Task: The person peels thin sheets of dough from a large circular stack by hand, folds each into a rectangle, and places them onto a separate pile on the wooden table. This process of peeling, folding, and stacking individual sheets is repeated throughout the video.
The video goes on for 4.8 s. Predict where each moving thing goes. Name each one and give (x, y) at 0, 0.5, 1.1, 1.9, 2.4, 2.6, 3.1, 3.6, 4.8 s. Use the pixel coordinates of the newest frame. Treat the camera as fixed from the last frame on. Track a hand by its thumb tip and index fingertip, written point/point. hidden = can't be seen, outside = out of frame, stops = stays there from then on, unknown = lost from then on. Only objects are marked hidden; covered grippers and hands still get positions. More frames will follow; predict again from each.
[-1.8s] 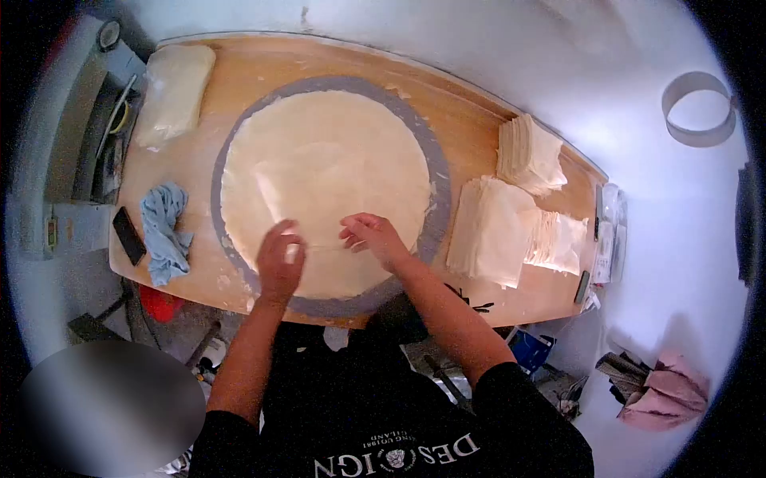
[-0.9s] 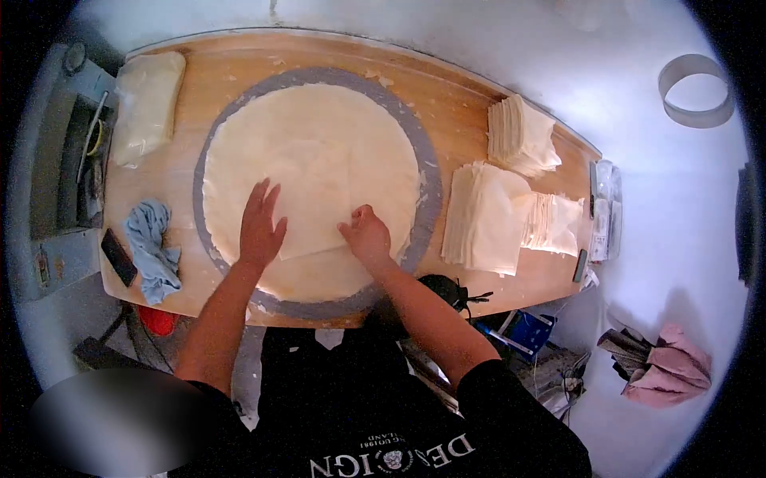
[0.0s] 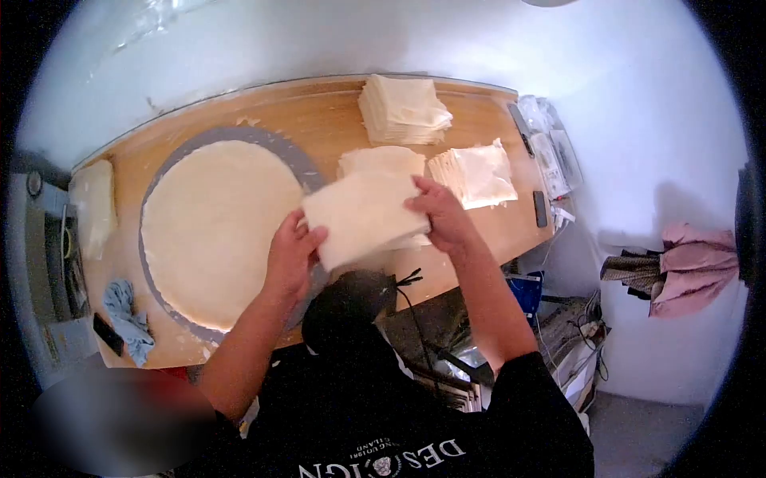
thin dough sheet: (365, 216) (392, 201) (385, 208) (379, 191) stops
thin dough sheet: (219, 229) (219, 229) (219, 229) (239, 237) (249, 241) (249, 241) (246, 244) (246, 246) (194, 310)
left hand: (321, 227)/(317, 210) (364, 235)/(356, 216) (383, 267)/(389, 245) (264, 337)/(262, 318) (242, 342)/(239, 329) (243, 342)/(241, 328) (247, 344)/(245, 331) (237, 327)/(237, 313) (117, 311)/(120, 298)
right hand: (406, 201)/(398, 182) (422, 229)/(428, 220) (367, 182)/(369, 156) (296, 190)/(298, 186) (291, 186)/(295, 179) (292, 185)/(295, 178) (282, 196)/(293, 196) (283, 208)/(293, 196) (234, 339)/(202, 330)

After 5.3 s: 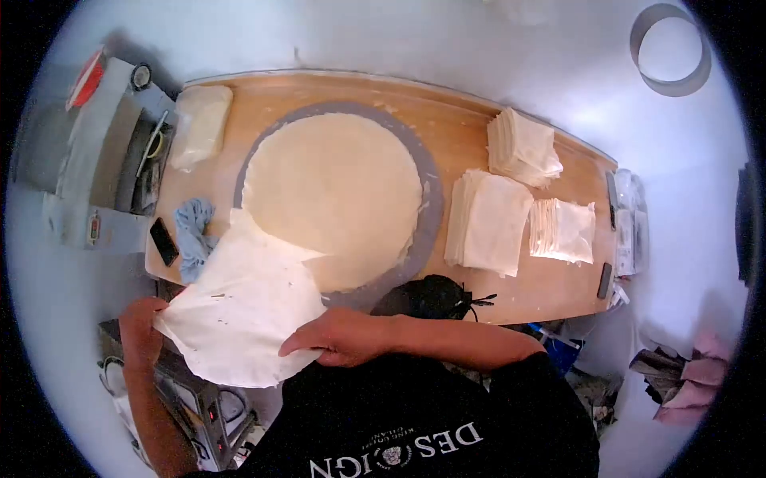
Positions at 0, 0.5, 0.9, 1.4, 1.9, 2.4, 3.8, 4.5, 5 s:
thin dough sheet: (245, 307) (302, 361) (362, 323) (426, 208) (308, 189) (315, 194) (316, 167) stops
left hand: (159, 319)/(160, 308) (170, 335)/(167, 331) (164, 213)/(161, 209) (229, 62)/(239, 46) (204, 218)/(204, 194) (279, 258)/(280, 246) (260, 142)/(263, 121) (248, 195)/(247, 207) (239, 199)/(237, 204)
right hand: (323, 356)/(284, 350) (408, 325)/(389, 299) (493, 273)/(487, 247) (549, 314)/(547, 286) (307, 266)/(303, 249) (380, 227)/(387, 222) (410, 185)/(421, 175) (388, 213)/(396, 212) (417, 213)/(420, 215)

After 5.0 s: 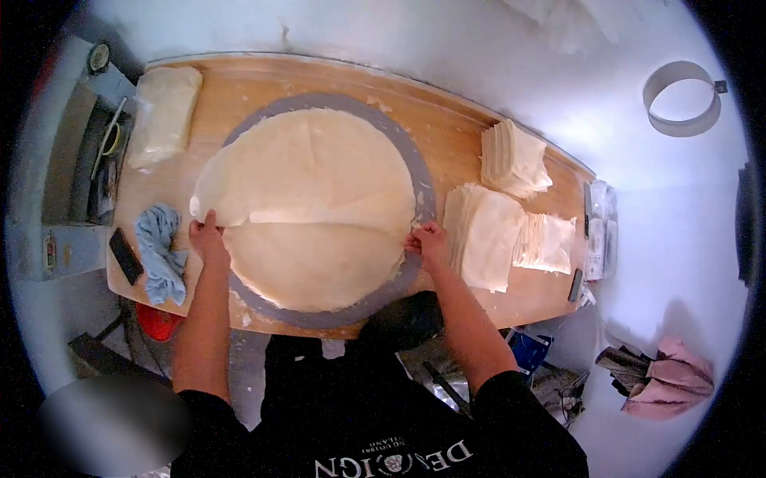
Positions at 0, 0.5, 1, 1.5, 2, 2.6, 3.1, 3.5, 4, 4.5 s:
thin dough sheet: (308, 173) (336, 178) (344, 180) (382, 206) (372, 211) (330, 255) (275, 266) (205, 98) (207, 111) (207, 111)
thin dough sheet: (316, 262) (316, 262) (316, 262) (316, 262) (316, 262) (316, 262) (316, 262) (316, 262) (316, 262) (321, 212)
left hand: (211, 211)/(209, 217) (334, 234)/(336, 218) (313, 206)/(299, 189) (374, 228)/(371, 210) (369, 230)/(369, 222) (334, 301)/(330, 282) (254, 234)/(254, 227) (211, 121)/(194, 92) (283, 266)/(284, 251) (307, 305)/(306, 301)
right hand: (413, 229)/(415, 231) (408, 236)/(411, 232) (331, 204)/(341, 190) (407, 220)/(403, 215) (411, 233)/(417, 226) (346, 267)/(338, 253) (288, 280)/(284, 248) (356, 259)/(357, 249) (352, 290)/(351, 276) (355, 292)/(354, 287)

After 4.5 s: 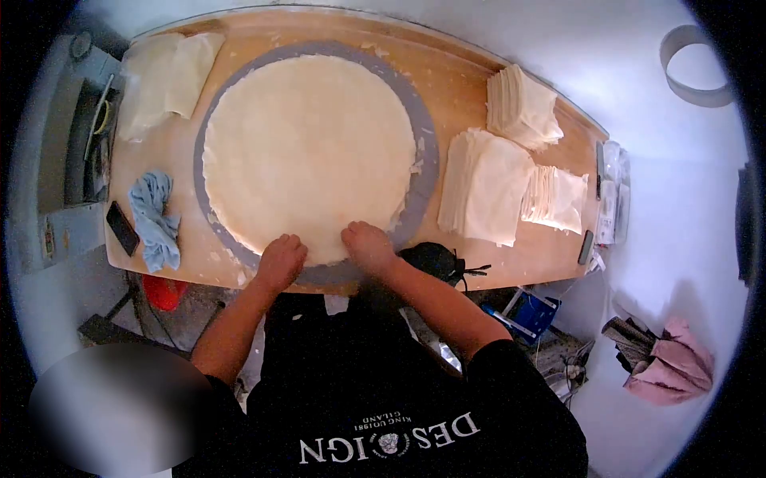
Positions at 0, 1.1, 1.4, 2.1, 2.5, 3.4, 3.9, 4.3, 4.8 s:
thin dough sheet: (309, 158) (317, 156) (327, 150) (342, 144) (346, 140) (351, 133) (365, 138) (351, 142) (353, 128)
left hand: (300, 259)/(299, 255) (335, 250)/(335, 246) (329, 253)/(329, 249) (338, 254)/(339, 249) (345, 246)/(345, 241) (355, 177)/(355, 173) (383, 107)/(396, 108) (356, 112)/(357, 110) (300, 173)/(302, 167)
right hand: (351, 244)/(350, 239) (399, 196)/(405, 195) (415, 163)/(419, 159) (412, 150)/(417, 152) (410, 147)/(414, 149) (390, 145)/(393, 143) (382, 146)/(386, 139) (395, 127)/(396, 120) (371, 208)/(378, 173)

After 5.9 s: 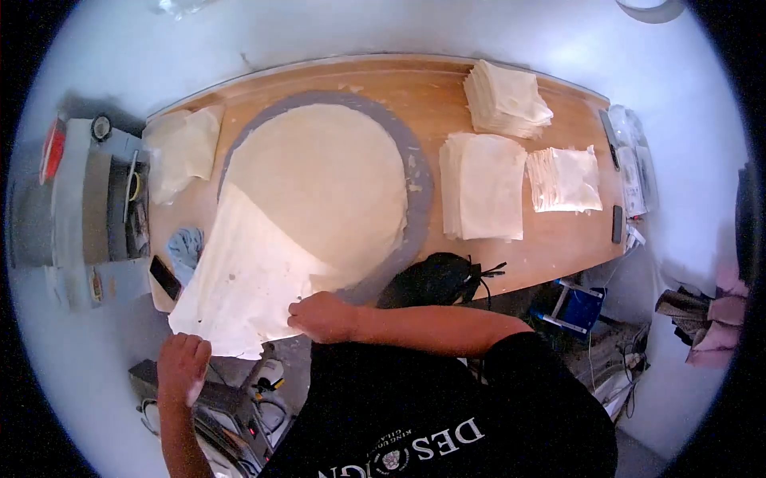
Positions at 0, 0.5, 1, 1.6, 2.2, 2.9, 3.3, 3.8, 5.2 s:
thin dough sheet: (245, 275) (264, 342) (249, 319) (291, 195) (291, 234) (304, 187) (306, 186) (306, 187) (276, 201)
left hand: (206, 359)/(205, 351) (194, 433)/(191, 422) (101, 316)/(89, 287) (191, 272)/(193, 261) (233, 292)/(229, 284) (234, 243)/(223, 224) (234, 248)/(225, 227) (337, 249)/(341, 223) (315, 253)/(293, 222)
right hand: (306, 329)/(301, 324) (325, 365)/(315, 361) (351, 262)/(346, 231) (372, 266)/(357, 244) (336, 233)/(326, 230) (368, 217)/(361, 199) (394, 198)/(402, 189) (400, 199)/(411, 194) (313, 171)/(319, 162)

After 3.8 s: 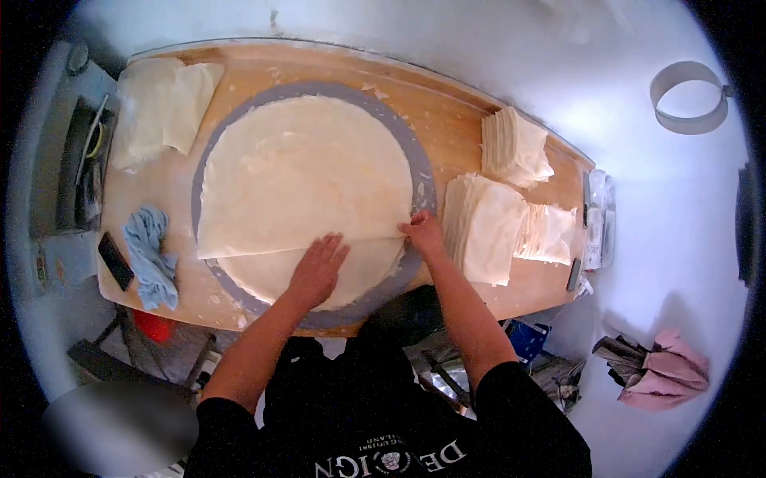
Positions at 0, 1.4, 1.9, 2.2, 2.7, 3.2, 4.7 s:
thin dough sheet: (305, 191) (270, 202) (273, 206) (279, 203) (306, 195) (309, 199) (503, 264)
left hand: (334, 271)/(345, 245) (308, 272)/(290, 234) (217, 246)/(217, 260) (220, 243)/(215, 249) (318, 243)/(317, 241) (285, 192)/(299, 168) (485, 270)/(476, 241)
right hand: (400, 225)/(411, 222) (321, 178)/(328, 167) (294, 248)/(287, 222) (277, 288)/(268, 247) (342, 265)/(343, 259) (338, 240)/(341, 235) (530, 273)/(524, 249)

